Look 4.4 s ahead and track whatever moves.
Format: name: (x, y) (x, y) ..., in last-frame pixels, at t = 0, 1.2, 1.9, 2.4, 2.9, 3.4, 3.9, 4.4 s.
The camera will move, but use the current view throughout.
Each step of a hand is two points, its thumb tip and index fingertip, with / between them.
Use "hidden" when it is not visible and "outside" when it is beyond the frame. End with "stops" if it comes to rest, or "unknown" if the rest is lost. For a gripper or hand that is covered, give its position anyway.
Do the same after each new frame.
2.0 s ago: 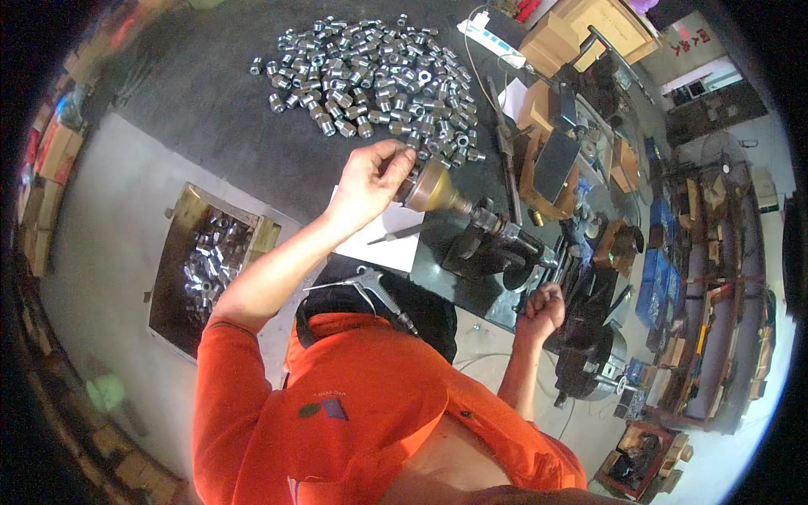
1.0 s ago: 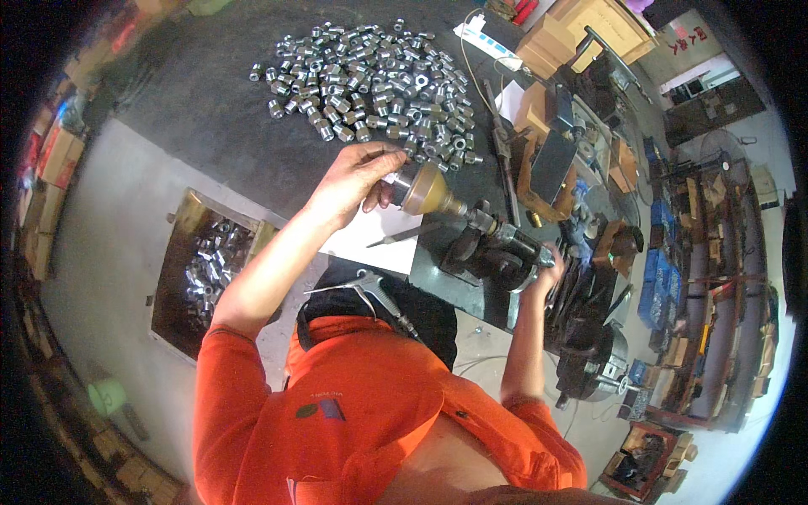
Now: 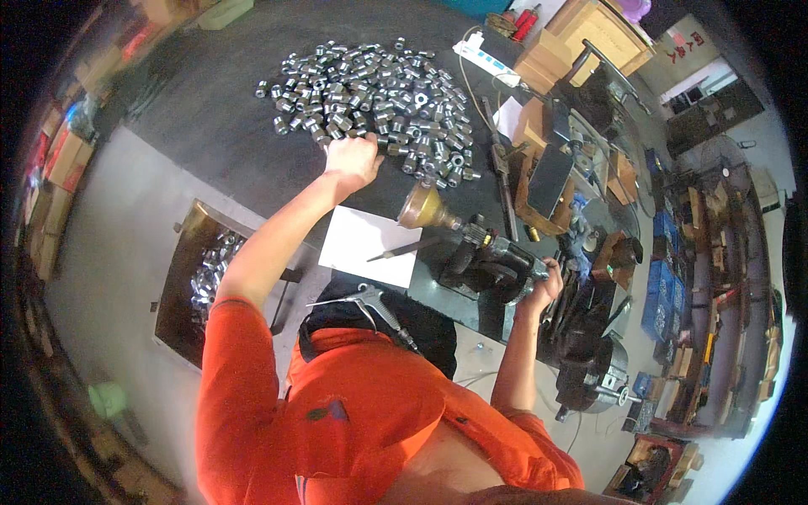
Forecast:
steel hex fitting: (359, 135) (359, 226) (381, 195) (393, 196) (393, 197) (389, 197) (387, 200) (232, 244)
metal crank handle: (532, 282) (530, 294) (535, 304) (553, 269) (540, 304) (550, 270) (530, 305) (560, 295)
left hand: (376, 157)/(365, 148) (371, 228)/(368, 221) (397, 195)/(406, 184) (398, 201)/(408, 186) (402, 204)/(412, 189) (403, 196)/(410, 186) (387, 195)/(394, 184) (241, 249)/(239, 245)
right hand: (547, 267)/(543, 262) (542, 287)/(538, 285) (554, 307)/(546, 307) (571, 247)/(564, 246) (565, 309)/(554, 311) (564, 252)/(557, 248) (558, 307)/(546, 308) (586, 302)/(577, 302)

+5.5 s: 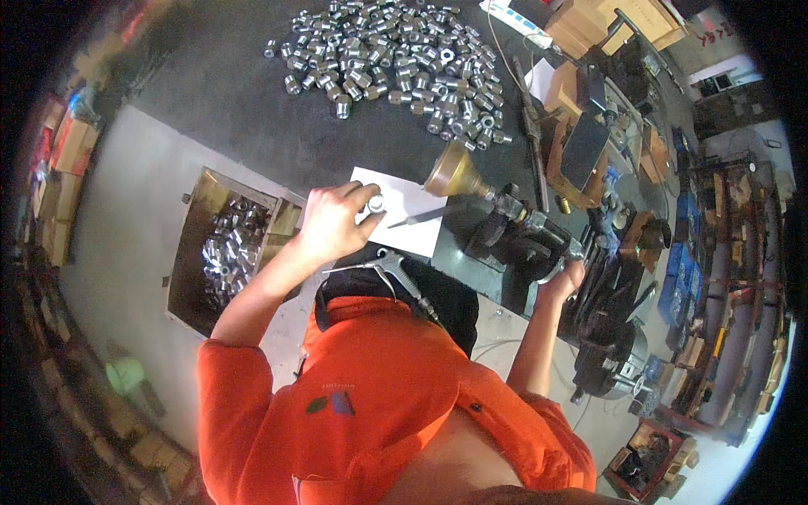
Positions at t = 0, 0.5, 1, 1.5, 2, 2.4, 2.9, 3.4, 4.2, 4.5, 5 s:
steel hex fitting: (375, 203) (376, 182) (419, 164) (417, 162) (424, 161) (426, 163) (422, 163) (414, 165) (233, 238) hidden hidden
metal crank handle: (559, 265) (561, 263) (561, 268) (594, 257) (556, 271) (584, 275) (553, 272) (591, 263) (582, 272) (559, 266) (561, 259)
left hand: (379, 212)/(375, 193) (388, 193)/(386, 176) (421, 162)/(430, 147) (426, 169)/(435, 149) (428, 158)/(437, 147) (430, 157)/(438, 149) (426, 147)/(432, 149) (417, 138)/(422, 145) (241, 236)/(235, 232) (293, 152)/(283, 149) (347, 117)/(335, 111)
right hand: (574, 252)/(567, 242) (573, 254)/(565, 248) (572, 264)/(567, 260) (628, 253)/(617, 254) (573, 266)/(566, 265) (616, 282)/(604, 279) (577, 267)/(567, 266) (623, 263)/(613, 262) (613, 291)/(601, 283) (573, 259)/(566, 256) (577, 243)/(571, 237)

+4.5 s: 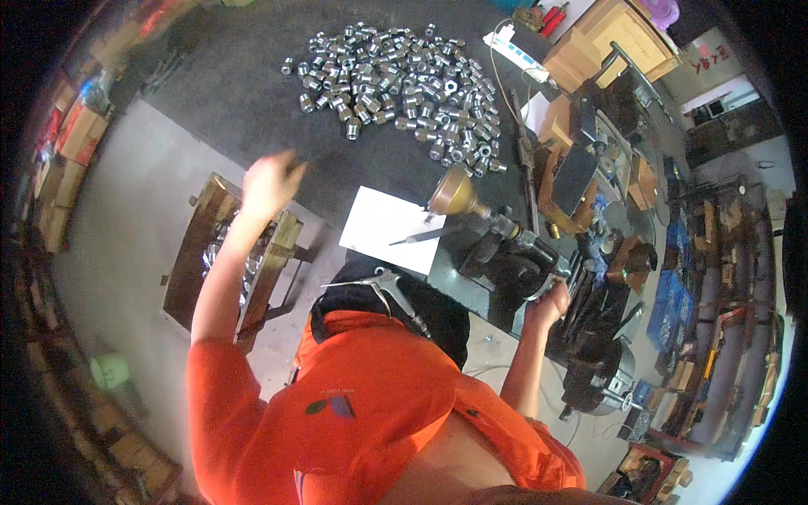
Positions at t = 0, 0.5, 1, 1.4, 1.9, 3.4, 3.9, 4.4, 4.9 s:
steel hex fitting: (352, 129) (347, 129) (423, 180) (427, 183) (429, 184) (422, 183) (387, 228) (379, 226) (223, 236)
metal crank handle: (547, 287) (549, 281) (547, 283) (549, 298) (568, 263) (541, 295) (578, 295) (550, 281) (543, 286)
left hand: (301, 168)/(291, 164) (354, 139)/(343, 132) (421, 171)/(425, 163) (424, 176)/(430, 167) (425, 182)/(433, 171) (425, 177)/(434, 170) (393, 231)/(393, 215) (379, 231)/(379, 216) (225, 251)/(220, 237)
right hand: (560, 280)/(553, 278) (564, 266)/(559, 259) (560, 276)/(553, 269) (566, 304)/(559, 301) (585, 243)/(579, 241) (566, 294)/(557, 293) (606, 294)/(601, 286) (565, 269)/(560, 262) (558, 274)/(554, 268)

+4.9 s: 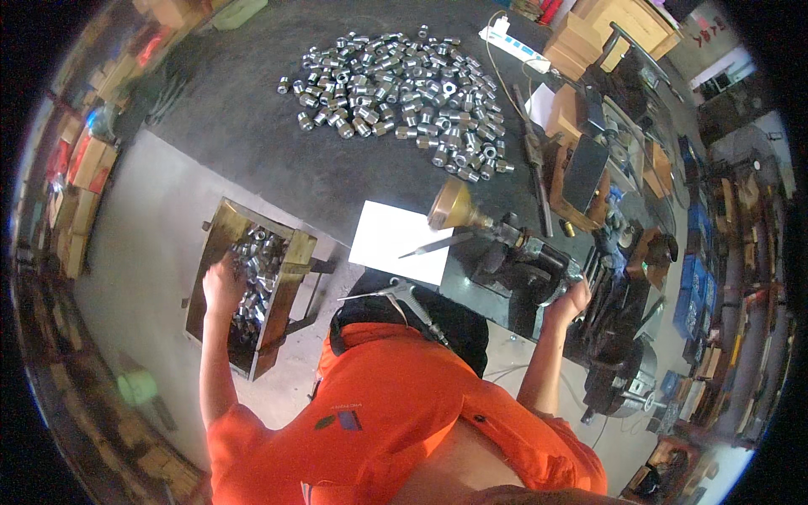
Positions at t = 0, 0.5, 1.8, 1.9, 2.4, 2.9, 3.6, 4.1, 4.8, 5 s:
steel hex fitting: (405, 133) (402, 130) (415, 190) (420, 190) (421, 198) (427, 197) (424, 198) (421, 201) (385, 229) (377, 225)
metal crank handle: (562, 288) (557, 284) (562, 290) (563, 289) (587, 299) (565, 285) (580, 267) (562, 298) (562, 298) (572, 274)
left hand: (241, 270)/(236, 257) (394, 141)/(397, 124) (411, 190)/(422, 172) (417, 190)/(427, 172) (419, 203)/(433, 181) (430, 193)/(440, 180) (432, 188)/(439, 181) (419, 185)/(427, 181) (391, 228)/(391, 212) (386, 224)/(385, 207)
right hand: (577, 275)/(571, 269) (570, 284)/(567, 278) (574, 286)/(572, 281) (575, 286)/(572, 281) (617, 298)/(604, 299) (582, 270)/(575, 268) (590, 249)/(583, 246) (586, 297)/(576, 298) (581, 303)/(573, 299) (586, 262)/(578, 256)

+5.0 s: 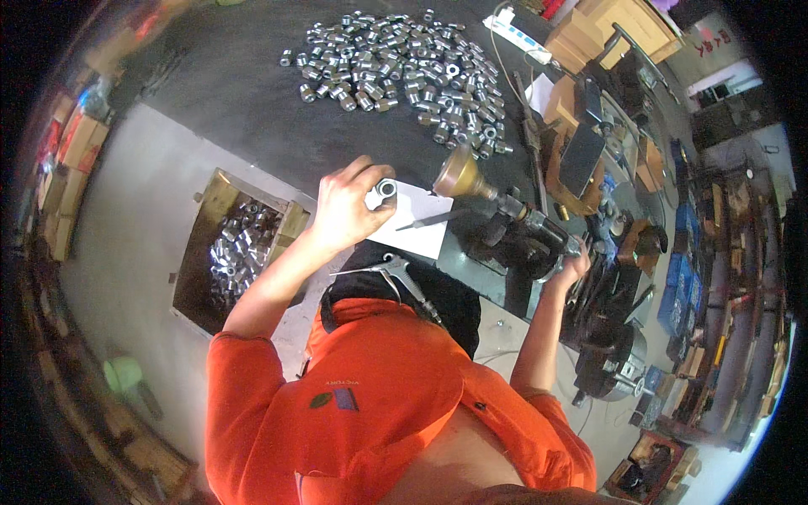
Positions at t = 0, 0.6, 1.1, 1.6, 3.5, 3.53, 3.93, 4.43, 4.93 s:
steel hex fitting: (383, 191) (260, 218) hidden hidden hidden hidden hidden hidden hidden
steel hex fitting: (428, 119) (428, 119) (428, 119) (408, 127) (428, 166) stops
metal crank handle: (564, 256) (562, 255) (555, 272) (551, 271) (573, 279) (580, 277) (566, 256) (570, 280) (555, 270)
left hand: (386, 194)/(387, 177) (268, 224)/(258, 208) (341, 155)/(335, 138) (398, 134)/(401, 120) (436, 170)/(442, 154) (436, 169)/(443, 154) (440, 157)/(444, 158) (440, 150)/(443, 156) (438, 144)/(441, 148)
right hand: (578, 246)/(571, 239) (579, 244)/(571, 237) (565, 264)/(563, 257) (566, 267)/(560, 263) (598, 286)/(587, 286) (607, 281)/(595, 283) (581, 232)/(574, 232) (597, 293)/(582, 290) (573, 253)/(567, 250)

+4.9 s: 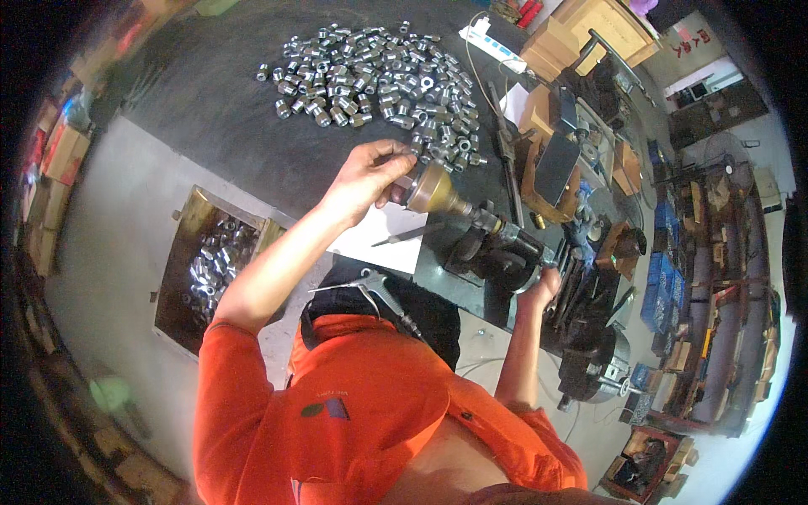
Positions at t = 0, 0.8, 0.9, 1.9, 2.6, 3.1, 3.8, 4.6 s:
steel hex fitting: (404, 186) (398, 178) (382, 175) hidden hidden hidden hidden hidden
steel hex fitting: hidden hidden hidden (412, 147) (368, 215) (364, 227) (405, 182) (403, 185)
metal crank handle: (533, 278) (537, 268) (548, 250) (530, 266) (533, 277) (533, 276) (530, 283) (534, 273)
left hand: (410, 160)/(414, 163) (392, 154)/(397, 158) (374, 156)/(379, 158) (411, 154)/(408, 140) (374, 219)/(373, 199) (371, 229)/(370, 212) (402, 181)/(409, 166) (404, 166)/(407, 179)
right hand: (551, 260)/(544, 258) (552, 255)/(543, 251) (564, 237)/(556, 233) (549, 256)/(543, 247) (545, 270)/(541, 262) (543, 272)/(541, 266) (548, 285)/(541, 283) (553, 252)/(543, 246)

